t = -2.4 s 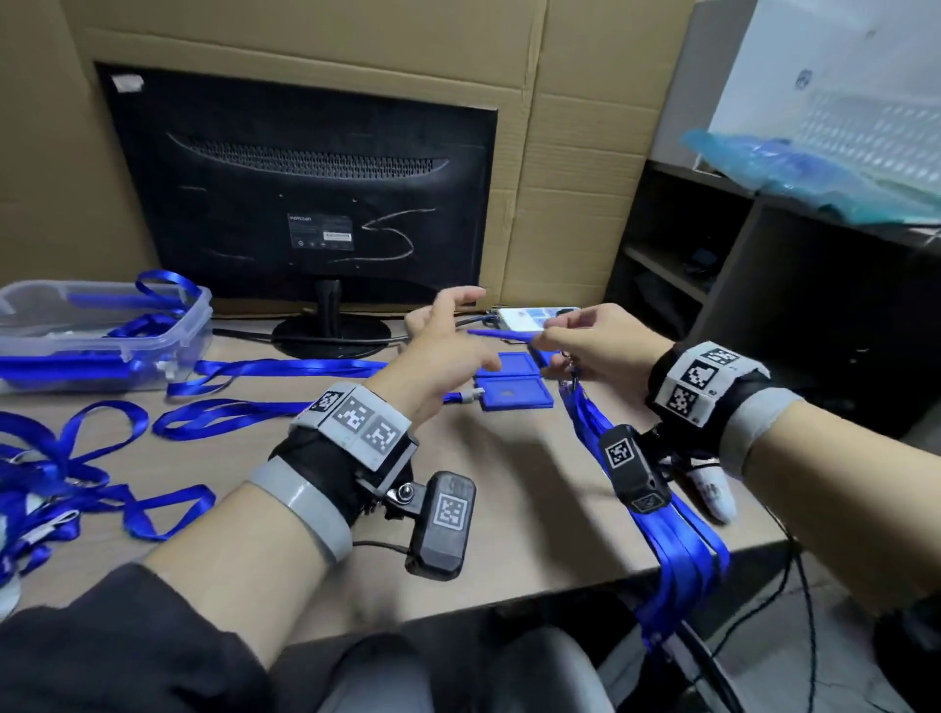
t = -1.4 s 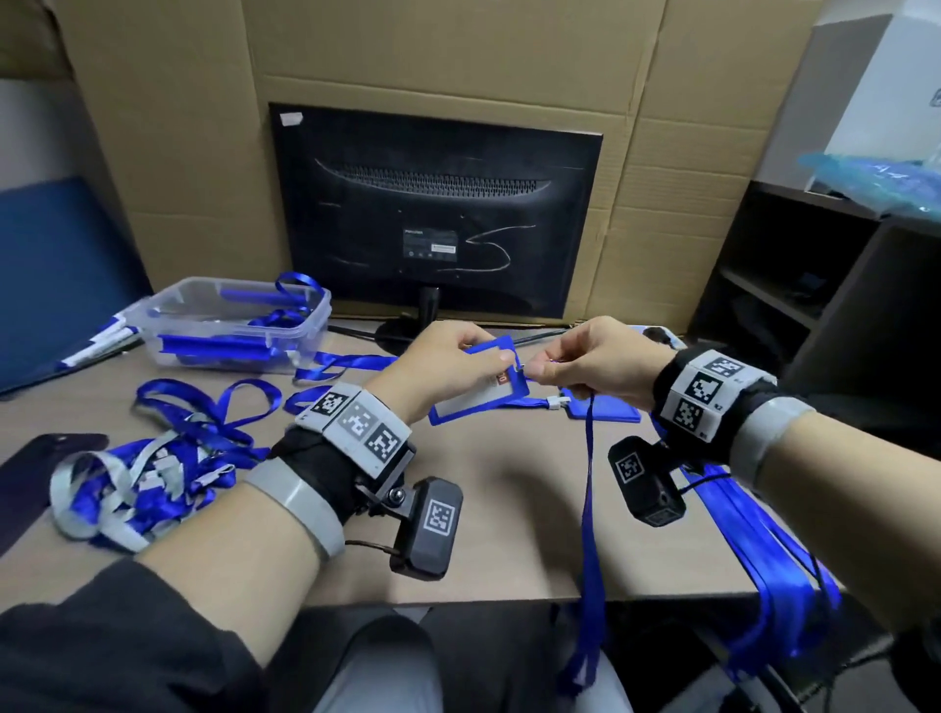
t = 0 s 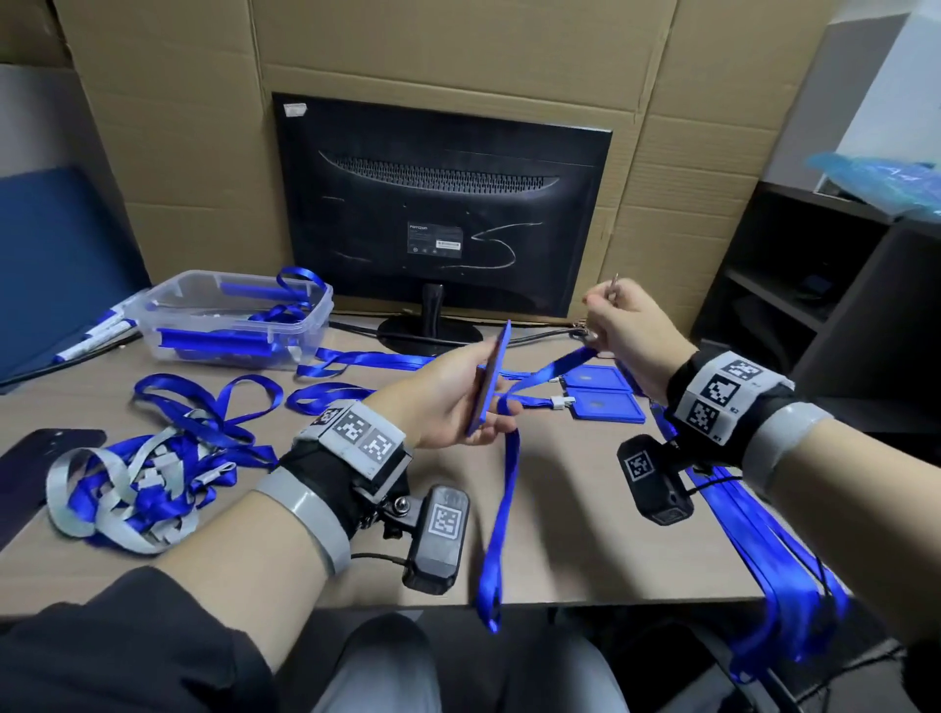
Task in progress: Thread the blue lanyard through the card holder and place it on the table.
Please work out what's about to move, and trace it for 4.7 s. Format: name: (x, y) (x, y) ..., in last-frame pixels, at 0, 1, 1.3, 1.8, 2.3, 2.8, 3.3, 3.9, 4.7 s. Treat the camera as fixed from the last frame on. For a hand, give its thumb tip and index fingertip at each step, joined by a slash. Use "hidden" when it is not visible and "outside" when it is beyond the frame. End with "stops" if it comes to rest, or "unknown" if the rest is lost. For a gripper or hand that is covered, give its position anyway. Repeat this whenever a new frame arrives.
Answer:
blue card holder with white ID card: (490, 379) (303, 329) (221, 332) (204, 341) (117, 373) (59, 406) (130, 366) (79, 367) (488, 410)
blue lanyard with metal hook: (510, 448) (402, 292) (334, 247) (257, 300) (268, 304) stops
blue lanyard with white clip: hidden hidden hidden hidden hidden (168, 459) (155, 372) (234, 380) (576, 450)
left hand: (499, 337)/(496, 387) (287, 291)/(305, 311) (229, 341)/(213, 324) (211, 358)/(189, 339) (138, 385)/(138, 370) (87, 428)/(96, 403) (171, 416)/(165, 396) (128, 405)/(115, 377) (511, 392)/(512, 400)
right hand: (584, 304)/(588, 308) (391, 293)/(391, 307) (316, 247)/(315, 260) (258, 292)/(272, 293) (232, 387)/(227, 380) (199, 499)/(208, 481) (154, 320)/(170, 342) (293, 239)/(298, 246) (605, 292)/(598, 300)

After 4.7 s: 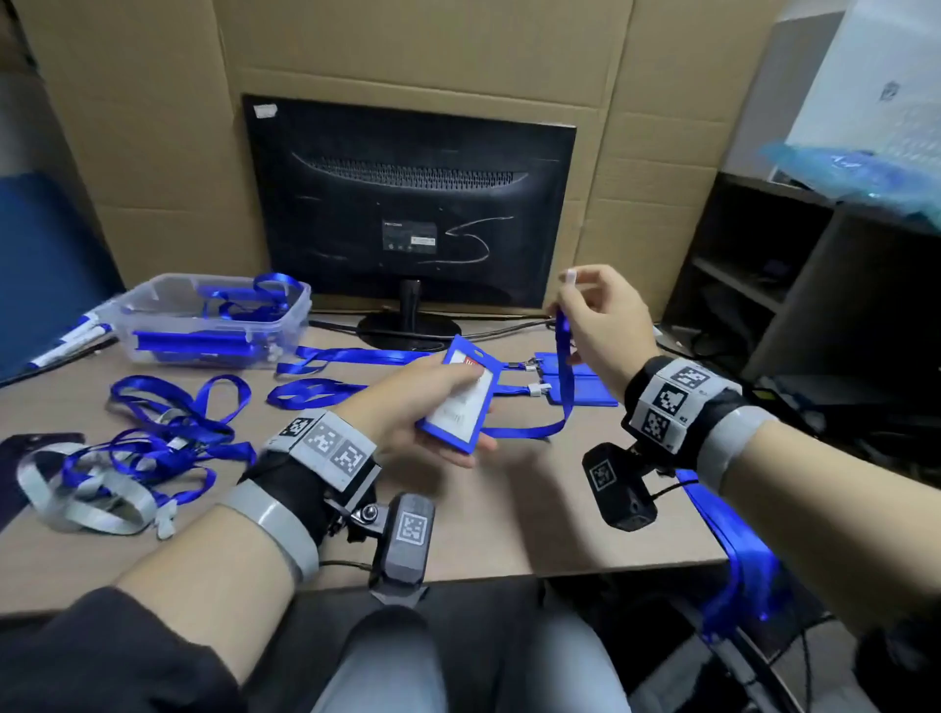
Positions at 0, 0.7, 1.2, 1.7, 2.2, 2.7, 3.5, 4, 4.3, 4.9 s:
blue card holder with white ID card: (462, 394) (439, 473) (447, 477) (450, 478) (449, 479) (448, 474) (498, 353) (590, 385) (600, 418) (572, 417)
blue lanyard with white clip: (547, 428) (468, 430) (461, 430) (455, 429) (453, 428) (450, 429) (461, 438) (443, 395) (431, 433) (411, 427)
left hand: (483, 375)/(485, 384) (464, 466)/(456, 465) (472, 473)/(463, 473) (476, 474)/(464, 472) (472, 476)/(464, 474) (473, 470)/(464, 474) (450, 316)/(472, 333) (428, 383)/(383, 377) (436, 409)/(386, 410) (395, 404)/(341, 398)
right hand: (567, 276)/(562, 283) (499, 452)/(494, 445) (490, 448)/(483, 442) (486, 441)/(482, 438) (485, 440)/(481, 439) (478, 443)/(472, 445) (510, 338)/(497, 336) (618, 382)/(626, 355) (615, 422)/(631, 393) (538, 424)/(587, 438)

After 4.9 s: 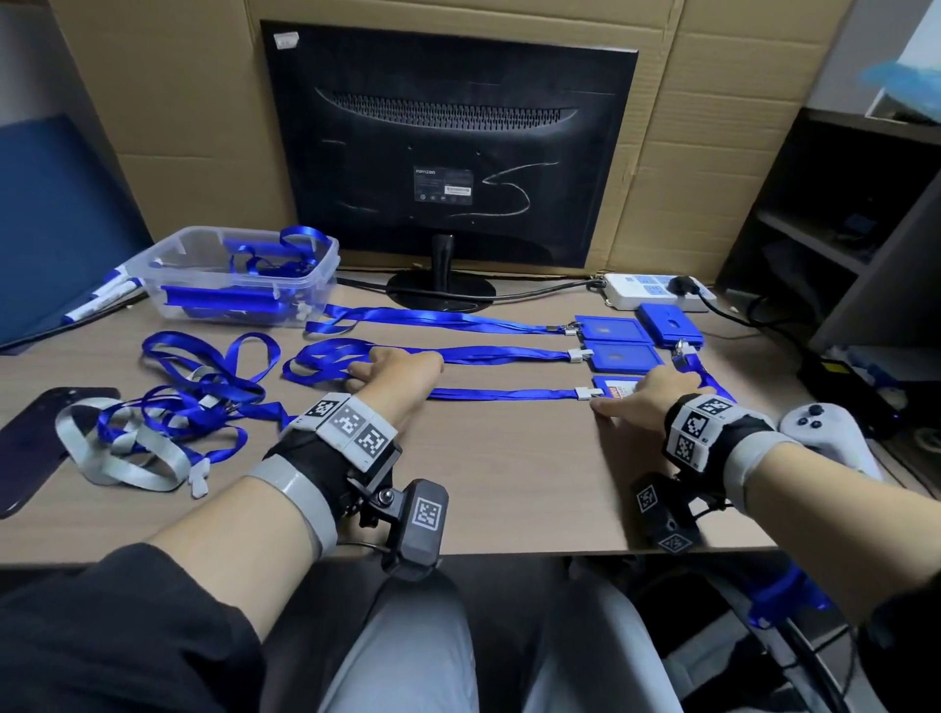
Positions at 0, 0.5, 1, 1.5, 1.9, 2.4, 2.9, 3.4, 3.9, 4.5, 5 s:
blue card holder with white ID card: (619, 388) (622, 388) (619, 384) (641, 390) (641, 390) (641, 390) (641, 390) (641, 390) (641, 390) hidden hidden
blue lanyard with white clip: (448, 394) (437, 386) (435, 382) (414, 399) stops
empty blue card holder: (669, 325) (669, 325) (669, 325) (669, 325) (669, 325) (669, 319) (720, 291) (652, 291) (470, 334) (411, 345) (432, 349)
blue lanyard with metal hook: hidden hidden hidden hidden hidden hidden (804, 473) (756, 494) (616, 490) (538, 488) (496, 456)
left hand: (431, 368)/(374, 360) (402, 361)/(335, 362) (401, 365)/(332, 357) (449, 325)/(413, 331) (561, 331)/(569, 340) (589, 341)/(588, 344) (622, 316)/(619, 328) (688, 300)/(672, 287) (497, 305)/(487, 305) (435, 318)/(427, 319) (434, 309)/(435, 354)
right hand: (582, 395)/(634, 411) (598, 401)/(645, 410) (589, 395)/(641, 406) (650, 361)/(677, 372) (696, 343)/(704, 342) (651, 345)/(683, 346) (712, 298)/(744, 298) (671, 295)/(661, 311) (517, 349)/(515, 346) (451, 350)/(461, 354) (480, 250)/(467, 257)

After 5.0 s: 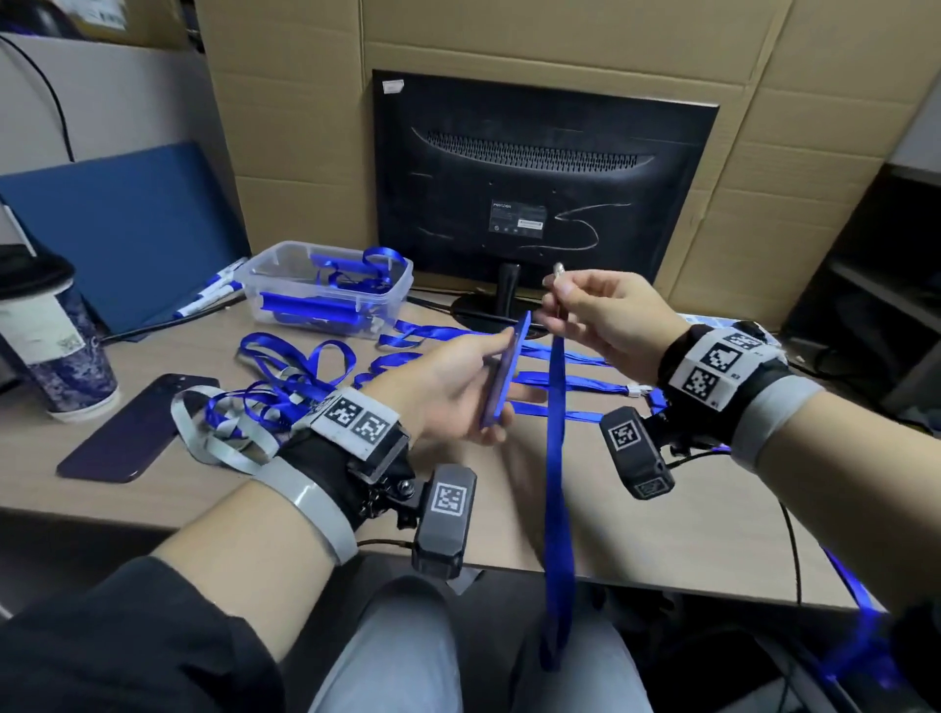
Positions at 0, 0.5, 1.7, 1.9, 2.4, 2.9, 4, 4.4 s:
empty blue card holder: (507, 370) (472, 340) (459, 308) (434, 298) (314, 306) (297, 318) (279, 321) (184, 332)
blue lanyard with metal hook: (557, 478) (515, 427) (498, 404) (481, 389) (413, 210) (335, 264) (337, 280) (348, 280)
left hand: (511, 333)/(510, 375) (477, 305)/(476, 349) (462, 271)/(469, 315) (443, 256)/(455, 305) (297, 283)/(316, 305) (301, 301)/(297, 313) (275, 318)/(252, 318) (201, 336)/(189, 334)
right hand: (558, 283)/(545, 288) (552, 327)/(539, 312) (496, 396)/(481, 389) (468, 377)/(468, 395) (407, 208)/(392, 211) (339, 270)/(343, 263) (346, 266)/(360, 250) (267, 373)/(280, 371)

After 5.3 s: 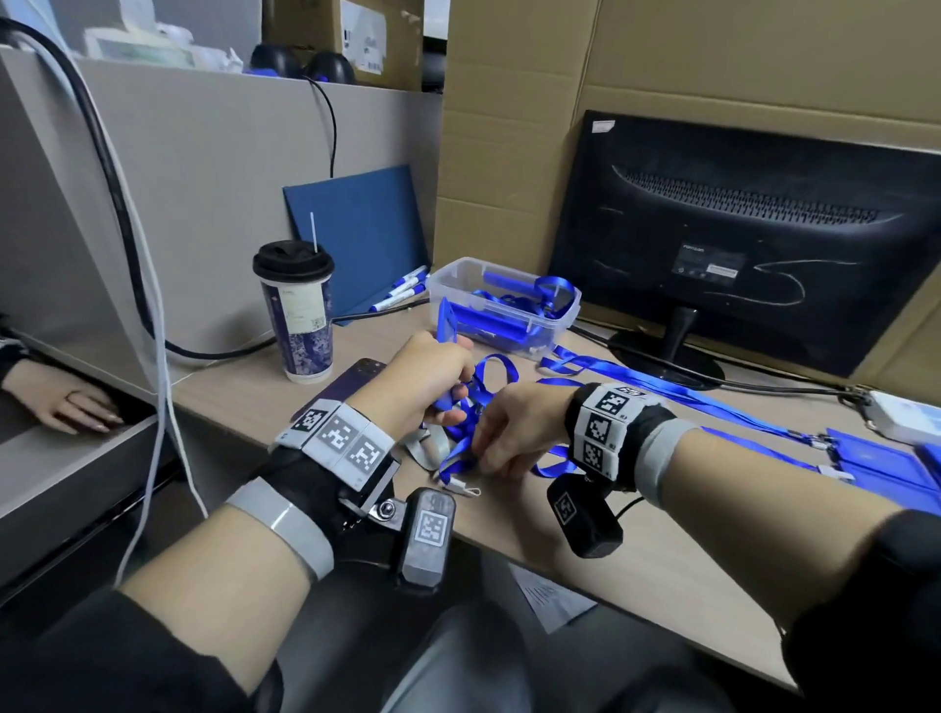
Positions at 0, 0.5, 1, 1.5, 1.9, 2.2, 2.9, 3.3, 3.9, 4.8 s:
empty blue card holder: (445, 341) (452, 336) (445, 325) (502, 323) (753, 434) (824, 494) (712, 487) (722, 495) (726, 485) (754, 429)
blue lanyard with white clip: (462, 438) (461, 415) (501, 317) (591, 350) (851, 471) (923, 643) (837, 561) (829, 563) (831, 557) (811, 549)
left hand: (463, 372)/(469, 349) (454, 395)/(470, 367) (461, 358)/(465, 332) (530, 351)/(526, 326) (796, 473)/(802, 441) (910, 539)/(875, 512) (759, 475)/(736, 483) (758, 489)/(738, 490) (750, 478)/(747, 481) (771, 396)/(740, 394)
right hand: (485, 468)/(478, 457) (472, 460)/(474, 453) (571, 249)/(565, 273) (699, 247)/(673, 275) outside outside (799, 470)/(798, 468) (791, 461)/(788, 465) (792, 463)/(788, 463) (790, 444)/(785, 455)

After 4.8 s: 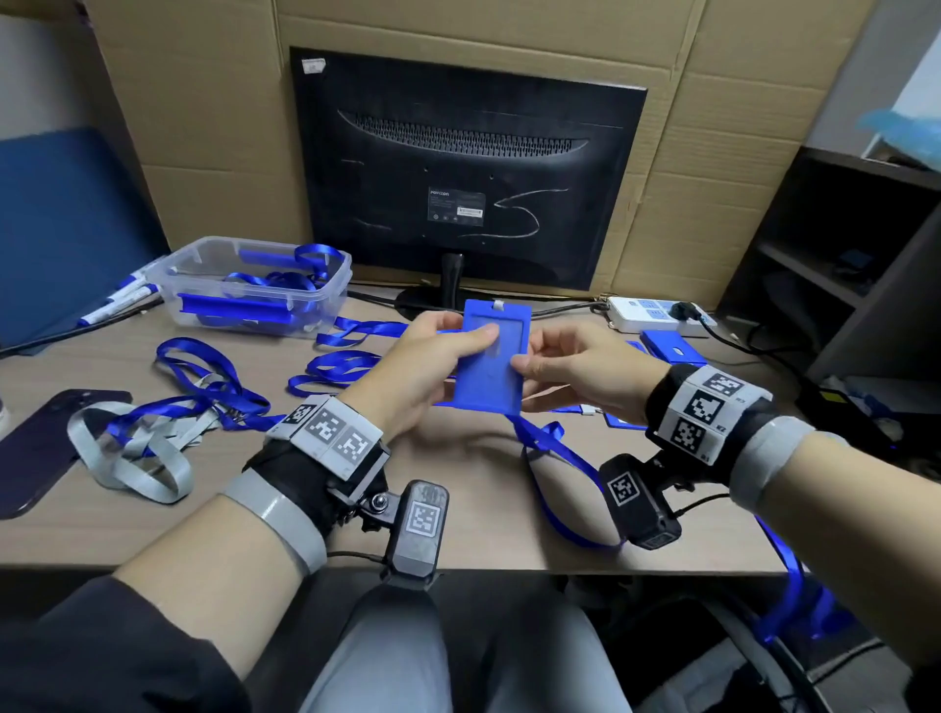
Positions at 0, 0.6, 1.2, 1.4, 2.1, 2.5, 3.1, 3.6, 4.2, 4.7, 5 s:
empty blue card holder: (490, 357) (542, 349) (586, 343) (608, 354) (626, 403) (629, 406) (625, 402) (625, 403) (624, 401) (642, 410) (642, 410)
blue lanyard with white clip: (547, 448) (511, 436) (437, 338) (460, 335) (466, 381) (468, 386) (459, 389) (463, 389) (458, 389) (411, 388) (411, 388)
left hand: (494, 324)/(478, 327) (518, 322)/(508, 334) (450, 356)/(410, 354) (446, 338)/(395, 331) (437, 372)/(387, 373) (439, 376)/(387, 369) (428, 376)/(390, 358) (457, 382)/(427, 382) (438, 377)/(417, 368) (566, 348)/(571, 358) (581, 341)/(570, 347)
right hand: (514, 364)/(518, 373) (525, 384)/(519, 315) (558, 388)/(576, 320) (594, 392)/(601, 329) (643, 432)/(616, 388) (620, 428)/(617, 391) (604, 420)/(648, 413) (602, 417)/(646, 415) (599, 412)/(644, 413) (703, 374)/(718, 383) (672, 368)/(692, 372)

